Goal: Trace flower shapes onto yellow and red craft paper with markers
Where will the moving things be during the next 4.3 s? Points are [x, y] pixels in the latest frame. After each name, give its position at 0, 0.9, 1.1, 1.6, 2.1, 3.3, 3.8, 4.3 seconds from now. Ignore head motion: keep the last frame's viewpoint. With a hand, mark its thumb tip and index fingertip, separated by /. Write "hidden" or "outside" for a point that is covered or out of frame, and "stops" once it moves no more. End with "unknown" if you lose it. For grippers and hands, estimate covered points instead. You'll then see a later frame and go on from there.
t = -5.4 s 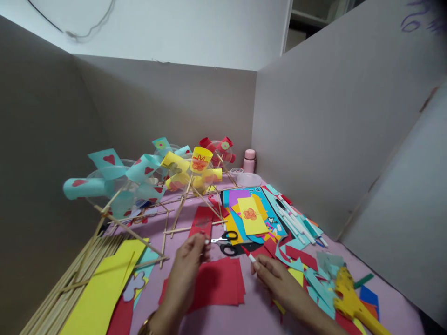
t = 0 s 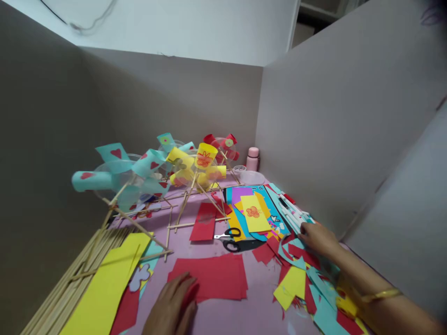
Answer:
white marker with green tip: hidden [248, 291] [265, 298] [280, 299] [270, 313] hidden hidden [258, 296]
small white marker cap: hidden [272, 298] [293, 287] [246, 298] [256, 275] hidden hidden [250, 268]
red paper strip with butterfly drawing: [205, 221] [205, 221] [205, 221] [205, 221] [205, 221] [194, 239] [203, 232] [205, 238]
left hand: [190, 299]/[195, 281] [225, 279]/[230, 279] [236, 305]/[240, 312] [203, 304]/[201, 263] [201, 302]/[202, 267] [169, 247]/[175, 251] [187, 235]/[183, 232] [204, 305]/[210, 259]
right hand: [299, 233]/[303, 235] [268, 293]/[271, 301] [277, 280]/[265, 286] [257, 286]/[254, 304] [247, 300]/[248, 303] unknown

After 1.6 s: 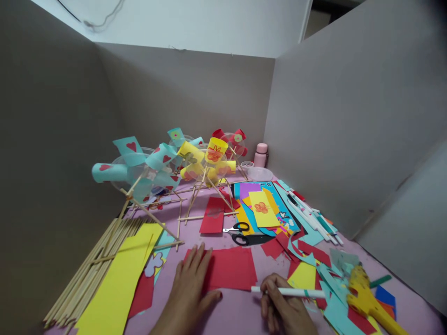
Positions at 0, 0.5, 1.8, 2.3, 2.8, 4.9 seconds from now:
white marker with green tip: [291, 292] [279, 305] hidden hidden [267, 289] [295, 333]
small white marker cap: [256, 289] [266, 268] hidden hidden [259, 262] [250, 324]
red paper strip with butterfly drawing: [213, 215] [213, 215] [204, 231] [212, 225] [214, 232] [214, 232]
blank red paper strip: [219, 269] [219, 269] [219, 269] [219, 269] [223, 275] outside
left hand: [213, 292]/[211, 255] [211, 291]/[212, 258] [181, 238]/[186, 242] [196, 227]/[193, 224] [214, 294]/[219, 251] unknown
right hand: [268, 278]/[263, 296] [257, 291]/[257, 295] unknown

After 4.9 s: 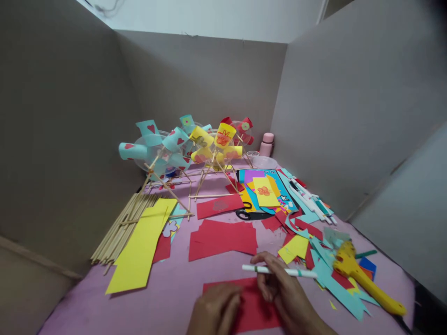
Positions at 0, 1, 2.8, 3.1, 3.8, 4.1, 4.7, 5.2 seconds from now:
white marker with green tip: [281, 272] [279, 272] hidden hidden [269, 283] [280, 283] [275, 312] [269, 307]
small white marker cap: [247, 268] [230, 272] [224, 217] stops
lavender butterfly template: [170, 228] [170, 228] [170, 228] [173, 227] [193, 233] [241, 277] [247, 302] [247, 298]
right hand: [265, 254]/[256, 267] [255, 259]/[257, 268] unknown

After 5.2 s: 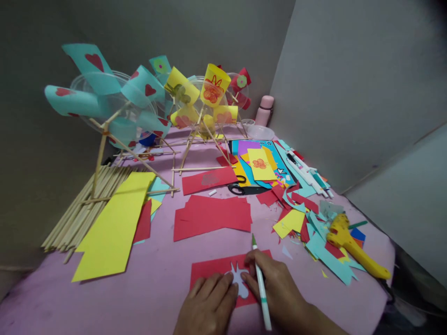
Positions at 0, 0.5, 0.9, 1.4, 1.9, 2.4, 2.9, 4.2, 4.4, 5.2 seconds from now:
white marker with green tip: [261, 284] [261, 300] [269, 293] [271, 288] [280, 284] [274, 293] [265, 307] [290, 295] [275, 310] [256, 288]
lavender butterfly template: [239, 282] [239, 282] [240, 281] [235, 279] [227, 271] [241, 279] [241, 281] [238, 278] stops
left hand: [231, 302]/[239, 286] [229, 299]/[236, 287] [234, 296]/[238, 277] [226, 285]/[235, 280] [221, 281]/[232, 270] [231, 302]/[244, 289] [225, 298]/[238, 285] [234, 316]/[242, 296] [236, 316]/[242, 295] [219, 283]/[218, 256]
right hand: [247, 273]/[245, 271] [254, 290]/[246, 292] [256, 280]/[252, 274] [253, 272]/[254, 272] [252, 266]/[258, 264] [259, 280]/[253, 282] [254, 294]/[244, 295] [274, 277]/[268, 273] [264, 300]/[255, 301] [246, 286]/[243, 274]

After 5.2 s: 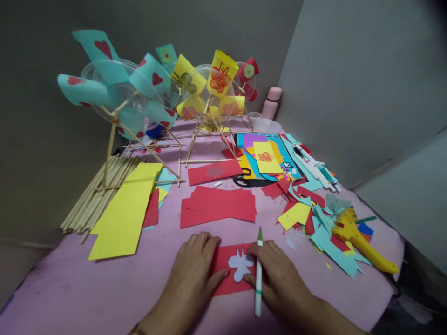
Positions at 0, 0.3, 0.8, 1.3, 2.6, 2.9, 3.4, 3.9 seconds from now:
white marker with green tip: [259, 274] [271, 267] [307, 243] [306, 243] [313, 238] [313, 238] [318, 238] [310, 240]
blank red paper strip: [229, 270] [234, 270] [226, 234] [236, 233] [244, 217] [242, 216] [245, 207] [243, 241]
lavender butterfly template: [240, 265] [252, 254] [288, 223] [247, 260] [247, 260] [247, 260] [247, 260] hidden
left hand: [223, 268]/[222, 244] [220, 254]/[218, 260] [212, 227]/[212, 238] [217, 224]/[221, 229] [212, 204]/[207, 201] [205, 200]/[199, 194] [225, 217]/[218, 222] [227, 226]/[223, 218]
right hand: [249, 272]/[247, 260] [254, 255]/[258, 254] [285, 229]/[296, 225] [283, 223]/[276, 221] [279, 212]/[282, 221] [277, 213]/[281, 219] [280, 211]/[284, 216] [275, 214]/[273, 224]

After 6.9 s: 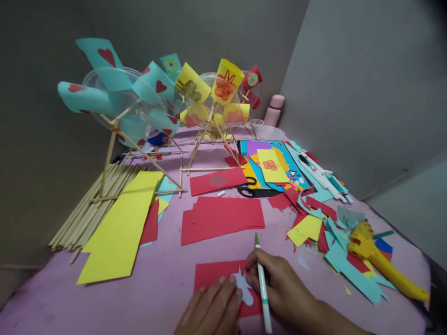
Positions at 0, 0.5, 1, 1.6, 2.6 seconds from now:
white marker with green tip: [263, 285] [264, 295] [271, 301] [277, 313] [275, 313]
right hand: [250, 279]/[249, 278] [252, 294]/[246, 294] [256, 298]/[250, 295] [263, 309]/[252, 300] [260, 307]/[249, 299]

